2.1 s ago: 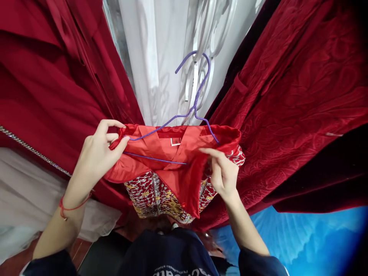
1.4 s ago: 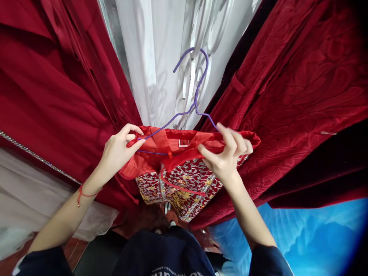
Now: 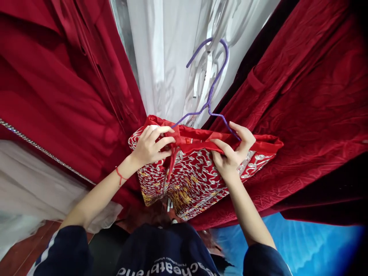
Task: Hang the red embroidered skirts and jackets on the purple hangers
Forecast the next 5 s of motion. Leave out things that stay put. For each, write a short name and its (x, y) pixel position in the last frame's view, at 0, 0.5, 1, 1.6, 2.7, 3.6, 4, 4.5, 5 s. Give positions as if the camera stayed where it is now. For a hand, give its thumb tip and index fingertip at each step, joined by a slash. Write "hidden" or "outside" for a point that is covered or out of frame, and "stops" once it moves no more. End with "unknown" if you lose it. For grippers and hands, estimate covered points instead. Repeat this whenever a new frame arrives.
left hand: (172, 148)/(173, 141) (184, 140)/(179, 124) (165, 120)/(157, 117) (161, 179)/(155, 181) (158, 184)/(159, 182) (158, 183)/(159, 185) (163, 184)/(165, 186) unknown
right hand: (211, 143)/(210, 132) (206, 139)/(205, 135) (202, 141)/(201, 135) (197, 146)/(207, 142) (160, 177)/(160, 178) (159, 182)/(156, 185) (159, 172)/(156, 174) (162, 163)/(157, 166) (161, 160)/(157, 159)

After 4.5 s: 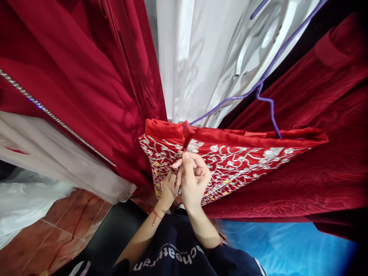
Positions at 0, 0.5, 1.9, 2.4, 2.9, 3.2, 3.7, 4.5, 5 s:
red embroidered skirt: (213, 159) (216, 160) (219, 162) (212, 162) (199, 165) (196, 165) (194, 165) (185, 164) (187, 163)
right hand: (186, 154)/(179, 156) (185, 151)/(180, 149) (190, 168)/(184, 163) (185, 166)/(182, 163) (175, 167)/(179, 163) (176, 173)/(173, 174) (168, 183)/(166, 185) (181, 165)/(182, 158) (180, 169)/(178, 163)

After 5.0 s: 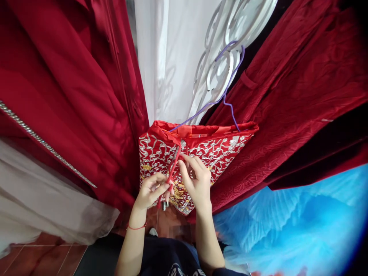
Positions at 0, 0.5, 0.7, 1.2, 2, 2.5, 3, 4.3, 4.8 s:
red embroidered skirt: (187, 157) (190, 157) (192, 156) (189, 164) (191, 166) (188, 166) (189, 168) (197, 160) (204, 156)
left hand: (169, 185)/(170, 185) (170, 188)/(172, 178) (167, 182)/(167, 170) (139, 164)/(141, 160) (188, 144)/(181, 143) (174, 152)/(175, 155) (168, 147)/(168, 151) (195, 169)/(189, 168) (169, 140)/(170, 144)
right hand: (183, 162)/(180, 158) (174, 178)/(168, 176) (172, 176)/(169, 175) (220, 162)/(217, 160) (191, 151)/(190, 144) (184, 144)/(186, 147) (202, 142)/(200, 146) (194, 164)/(186, 159) (196, 141)/(194, 139)

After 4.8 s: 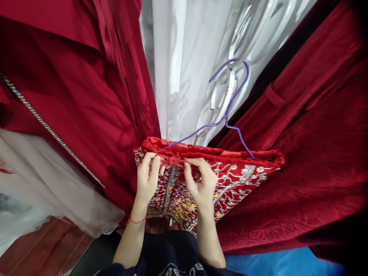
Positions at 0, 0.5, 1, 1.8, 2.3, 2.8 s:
red embroidered skirt: (193, 184) (200, 182) (213, 187) (228, 184) (265, 190) (217, 183)
left hand: (158, 159)/(160, 163) (146, 156)/(147, 154) (142, 160)/(142, 158) (135, 132)/(140, 142) unknown
right hand: (187, 165)/(184, 162) (199, 165)/(197, 162) (216, 176)/(213, 174) (280, 160)/(272, 159) (286, 169)/(269, 163) (266, 176)/(259, 171)

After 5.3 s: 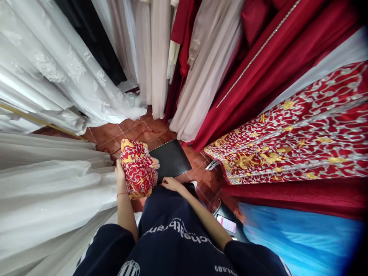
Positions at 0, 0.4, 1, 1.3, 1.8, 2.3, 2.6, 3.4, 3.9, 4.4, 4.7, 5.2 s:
red embroidered skirt: (293, 138) (293, 138) (293, 138) (293, 138) (293, 138) (293, 138) (293, 138) (363, 134) (347, 126) (353, 130) stops
red and gold embroidered jacket: hidden (136, 168) (179, 161) (223, 167) (294, 189) (332, 178) (333, 139) (279, 87) (295, 78) (318, 84) (349, 68) (337, 74)
right hand: (160, 183)/(161, 181) (161, 180)/(161, 179) (195, 164)/(205, 148) (240, 169)/(239, 163) outside/(367, 186) outside outside outside outside outside outside outside

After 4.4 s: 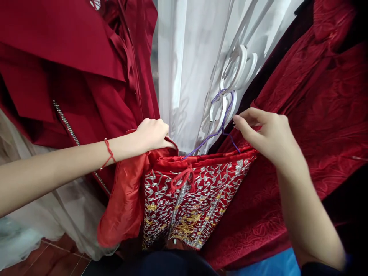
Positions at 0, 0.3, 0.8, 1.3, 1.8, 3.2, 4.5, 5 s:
red and gold embroidered jacket: (129, 188) (136, 171) (140, 170) (144, 164) (158, 153) (160, 182) (165, 189) (164, 183)
left hand: (174, 145)/(161, 136) (195, 117)/(176, 109) (209, 131)/(198, 124) (206, 122)/(192, 112) (165, 133)/(165, 128) (188, 149)/(178, 135) (187, 152)/(171, 157) (186, 152)/(169, 154)
right hand: (233, 117)/(233, 125) (220, 136)/(222, 144) (203, 138)/(211, 154) (206, 148)/(214, 153) (226, 136)/(229, 136) (224, 138)/(228, 139) unknown

